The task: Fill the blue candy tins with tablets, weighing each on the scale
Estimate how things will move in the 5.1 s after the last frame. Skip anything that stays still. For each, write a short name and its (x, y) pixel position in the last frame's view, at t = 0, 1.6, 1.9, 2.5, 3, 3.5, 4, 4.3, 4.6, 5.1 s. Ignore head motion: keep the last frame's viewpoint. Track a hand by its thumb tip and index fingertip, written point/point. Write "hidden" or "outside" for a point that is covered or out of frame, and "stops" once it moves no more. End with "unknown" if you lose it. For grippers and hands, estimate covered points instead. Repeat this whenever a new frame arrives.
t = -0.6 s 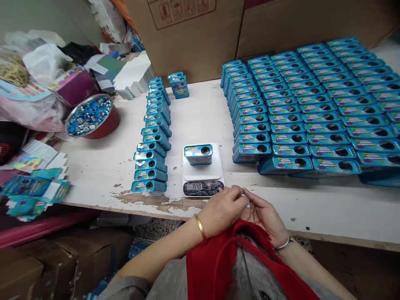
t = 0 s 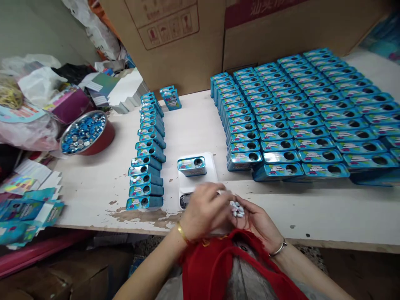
blue candy tin: (172, 100) (186, 126) (200, 163) (193, 167) (193, 167) (199, 171) (193, 170) (196, 173) (192, 165) (192, 167)
handful of white tablets: (237, 209) (251, 199) (253, 214) (252, 232) (240, 217) (215, 187) (215, 184) (218, 184) (225, 190) (241, 205)
left hand: (228, 205)/(228, 190) (184, 125)/(181, 127) (201, 165)/(197, 162) (246, 229)/(243, 222) (230, 212)/(228, 197) (195, 178)/(197, 171) (190, 184)/(199, 183) (189, 181)/(189, 173) (193, 173)/(186, 164) (175, 179)/(167, 165)
right hand: (233, 198)/(229, 196) (246, 191)/(237, 193) (246, 202)/(237, 202) (243, 215)/(239, 214) (235, 206)/(228, 202) (217, 172)/(209, 170) (212, 172)/(206, 168) (214, 172)/(211, 169) (223, 179)/(216, 177) (238, 196)/(229, 190)

